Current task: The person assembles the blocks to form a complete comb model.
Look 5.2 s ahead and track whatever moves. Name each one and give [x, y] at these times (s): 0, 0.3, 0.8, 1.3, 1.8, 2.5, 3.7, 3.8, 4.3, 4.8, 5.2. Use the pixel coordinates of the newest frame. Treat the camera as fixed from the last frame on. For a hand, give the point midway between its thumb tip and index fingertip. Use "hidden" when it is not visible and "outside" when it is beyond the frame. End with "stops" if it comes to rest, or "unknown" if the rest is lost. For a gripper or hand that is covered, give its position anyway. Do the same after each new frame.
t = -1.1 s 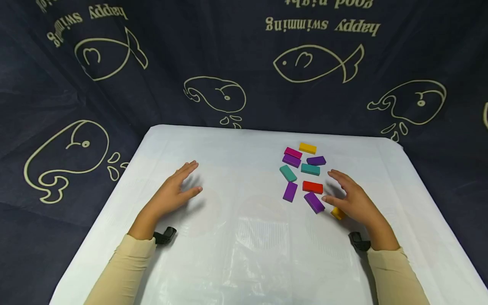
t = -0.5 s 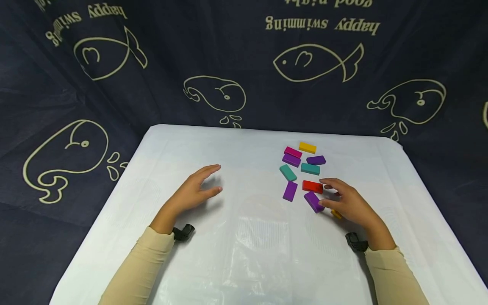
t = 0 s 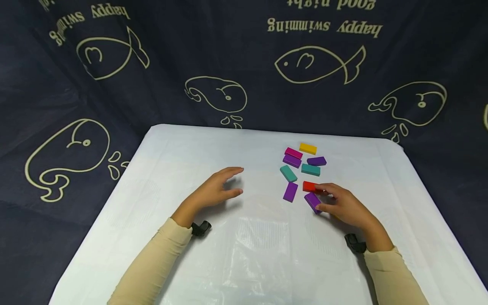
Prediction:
purple rectangular block: [291, 191] [291, 191] [291, 191] [291, 191] [291, 192] [291, 196] [281, 189] [276, 184] [255, 162] [251, 154] [252, 155]
left hand: [243, 181] [252, 182] [269, 184] [289, 185] [293, 189] [292, 195] [282, 190] [278, 184] [255, 161] [251, 154] [251, 154]
right hand: [317, 198] [316, 202] [314, 205] [313, 207] stops

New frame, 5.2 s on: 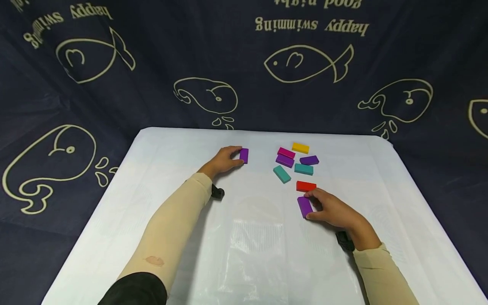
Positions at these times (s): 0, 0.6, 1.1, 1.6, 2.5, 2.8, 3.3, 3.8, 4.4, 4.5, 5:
purple rectangular block: [305, 207] [306, 207] [305, 207] [299, 199] [258, 174] [251, 171] [245, 171] stops
right hand: [307, 208] [309, 209] [308, 208] [301, 200] [259, 175] [251, 170] [246, 169] stops

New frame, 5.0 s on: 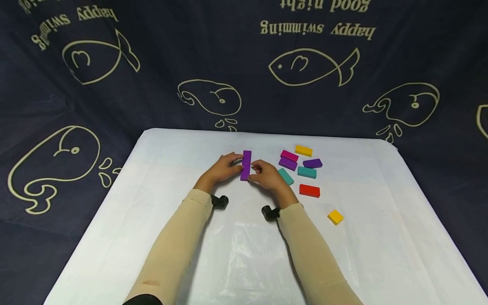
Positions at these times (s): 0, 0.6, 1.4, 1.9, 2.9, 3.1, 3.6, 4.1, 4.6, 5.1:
teal rectangular block: [286, 176] [285, 176] [284, 176] [284, 178] [282, 180] [282, 180] [276, 178] [257, 181] [247, 188] [244, 189]
right hand: [250, 171] [256, 169] [285, 173] [283, 176] [283, 179] [283, 180] [278, 179] [258, 182] [247, 188] [245, 189]

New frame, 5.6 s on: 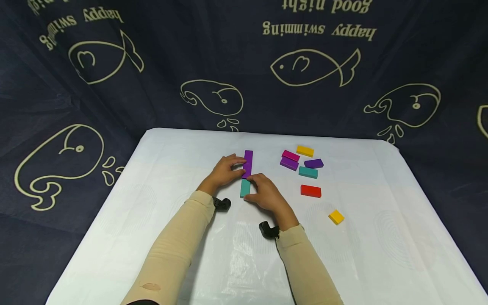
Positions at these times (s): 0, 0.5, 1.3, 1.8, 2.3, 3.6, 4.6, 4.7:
left hand: [246, 167] [245, 166] [243, 181] [244, 185] stops
right hand: [246, 188] [246, 188] [246, 187] [252, 181] [278, 181] [339, 217] stops

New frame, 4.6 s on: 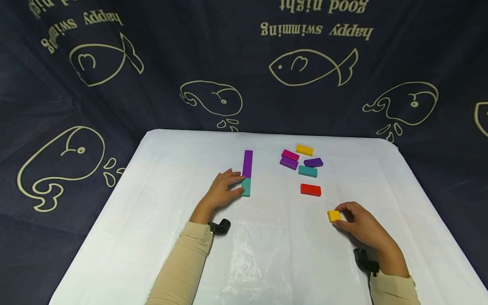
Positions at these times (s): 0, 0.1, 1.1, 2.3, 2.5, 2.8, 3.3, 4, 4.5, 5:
small yellow square block: [334, 216] [334, 216] [315, 209] [254, 198] [249, 198] [246, 199] stops
right hand: [337, 219] [337, 218] [319, 211] [257, 199] [252, 199] [247, 200] [246, 202] [255, 197] [301, 186] [316, 189]

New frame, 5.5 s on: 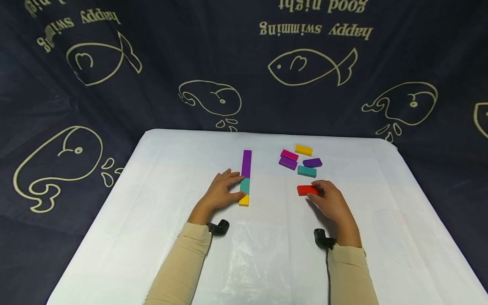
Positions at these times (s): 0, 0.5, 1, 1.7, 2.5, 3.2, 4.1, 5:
red rectangular block: [307, 191] [304, 190] [304, 190] [301, 189] [269, 192] [248, 209] [242, 217] [242, 214]
right hand: [313, 190] [308, 190] [307, 191] [304, 190] [271, 194] [251, 211] [244, 218] [245, 216]

